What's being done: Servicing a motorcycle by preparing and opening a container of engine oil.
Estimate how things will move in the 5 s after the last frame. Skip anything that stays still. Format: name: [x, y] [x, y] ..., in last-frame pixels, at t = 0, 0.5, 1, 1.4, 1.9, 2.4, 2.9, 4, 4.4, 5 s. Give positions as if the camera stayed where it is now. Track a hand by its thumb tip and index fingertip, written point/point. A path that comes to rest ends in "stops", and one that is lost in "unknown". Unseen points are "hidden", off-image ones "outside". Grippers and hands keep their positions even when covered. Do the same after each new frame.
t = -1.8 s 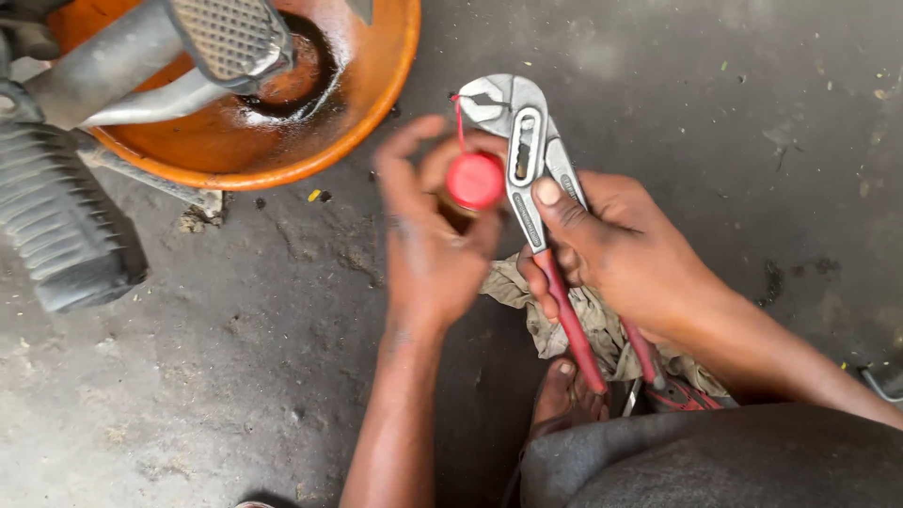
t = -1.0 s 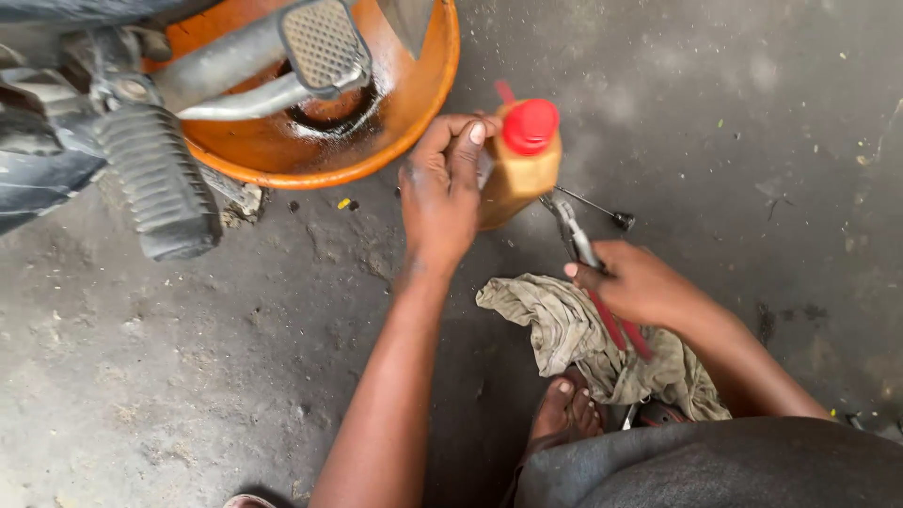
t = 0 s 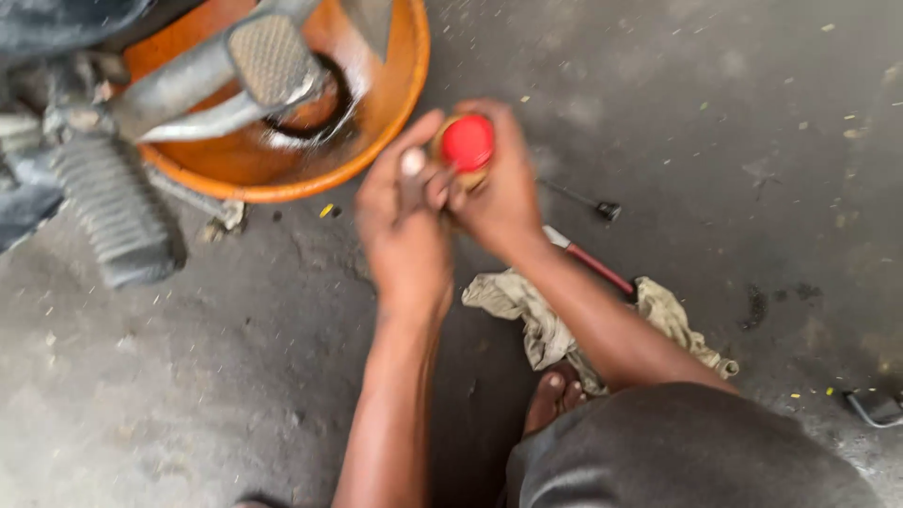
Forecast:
amber engine oil bottle: [464, 171] [476, 114] [444, 170] [448, 145] [453, 169] [486, 152] [469, 152] [453, 163] stops
red bottle cap: [468, 141] [478, 89] [443, 136] [456, 128] [452, 131] [477, 123] [466, 118] [485, 110] stops
left hand: [427, 144]/[447, 114] [512, 154]/[508, 134] [427, 172]/[422, 145] [481, 185]/[485, 174] [407, 216]/[383, 162] [503, 147]/[463, 85] [466, 151]/[454, 100] [491, 156]/[451, 115] [492, 156]/[454, 117] [497, 163]/[452, 117]
right hand: [444, 170]/[467, 107] [423, 150]/[466, 90] [426, 169]/[458, 100] [417, 162]/[455, 94] [427, 180]/[445, 87] [526, 179]/[527, 153] [450, 147]/[458, 103] [475, 112]/[466, 116] [494, 97]/[481, 96] [476, 89]/[454, 101]

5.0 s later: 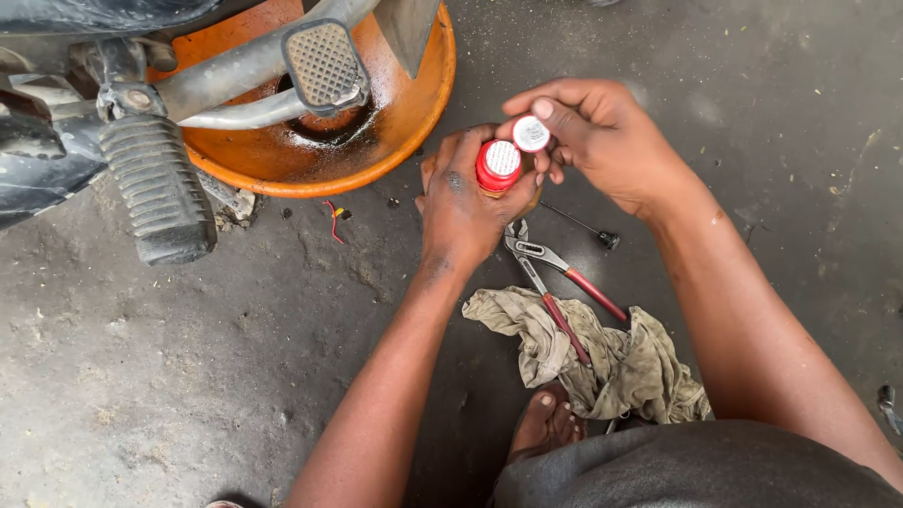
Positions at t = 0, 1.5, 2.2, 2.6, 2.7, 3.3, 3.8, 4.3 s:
amber engine oil bottle: [497, 182] [519, 196] [504, 188] [500, 195] [501, 194] [508, 185] [503, 179] [499, 179]
red bottle cap: [531, 134] [543, 162] [524, 155] [521, 219] [520, 233] [517, 306] [445, 298] [445, 298]
red-handled slip-joint pliers: [555, 281] [555, 281] [555, 281] [555, 281] [555, 281] [544, 270] [538, 262] [631, 267]
left hand: [539, 182]/[498, 131] [547, 202]/[515, 149] [533, 194]/[499, 140] [528, 199]/[498, 145] [533, 199]/[502, 146] [531, 192]/[489, 136] [517, 213]/[490, 122] [520, 209]/[493, 117]
right hand: [533, 107]/[506, 116] [557, 181]/[539, 167] [507, 101]/[510, 146] [511, 154]/[510, 153] [514, 153]/[514, 159] [517, 307]/[509, 291] [529, 277]/[552, 242] [609, 216]/[597, 226]

